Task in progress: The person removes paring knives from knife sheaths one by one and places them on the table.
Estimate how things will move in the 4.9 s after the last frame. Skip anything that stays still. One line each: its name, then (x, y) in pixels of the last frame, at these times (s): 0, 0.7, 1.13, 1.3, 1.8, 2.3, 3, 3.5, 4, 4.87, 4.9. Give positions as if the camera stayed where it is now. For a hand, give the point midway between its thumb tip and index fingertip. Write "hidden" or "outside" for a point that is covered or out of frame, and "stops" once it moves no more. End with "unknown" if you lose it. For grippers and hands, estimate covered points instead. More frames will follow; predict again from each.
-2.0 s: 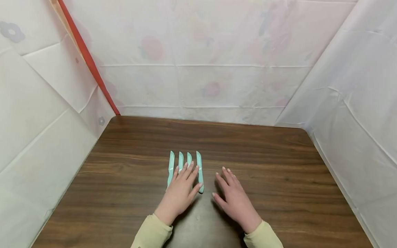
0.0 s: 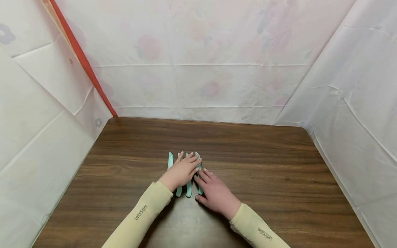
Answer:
mint-handled paring knife with white blade: (200, 174) (200, 174) (200, 174) (200, 174) (201, 173) (204, 172) (206, 171) (206, 171) (210, 172) stops
left hand: (194, 166) (195, 167) (194, 167) (194, 166) (193, 168) (195, 168) (199, 165) (201, 166) (202, 170) stops
right hand: (190, 188) (191, 189) (190, 188) (191, 188) (191, 186) (196, 183) (200, 181) (202, 180) (206, 182) (208, 186) (208, 186)

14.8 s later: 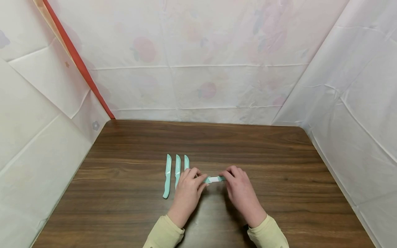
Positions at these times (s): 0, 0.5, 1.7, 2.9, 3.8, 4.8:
mint-handled paring knife with white blade: (218, 179) (220, 179) (222, 179) (225, 179) (228, 177) (223, 177)
right hand: (218, 180) (219, 179) (222, 180) (225, 179) (227, 178) (218, 180)

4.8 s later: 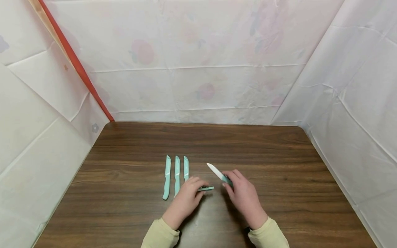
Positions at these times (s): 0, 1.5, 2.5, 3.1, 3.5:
mint-handled paring knife with white blade: (223, 177) (219, 182) (219, 182) (214, 179) (211, 177)
mint green knife sheath: (205, 189) (206, 187) (205, 183) (202, 178) (201, 177)
left hand: (202, 190) (203, 189) (199, 180) (196, 175) (196, 174)
right hand: (217, 180) (212, 185) (211, 184) (206, 178) (204, 177)

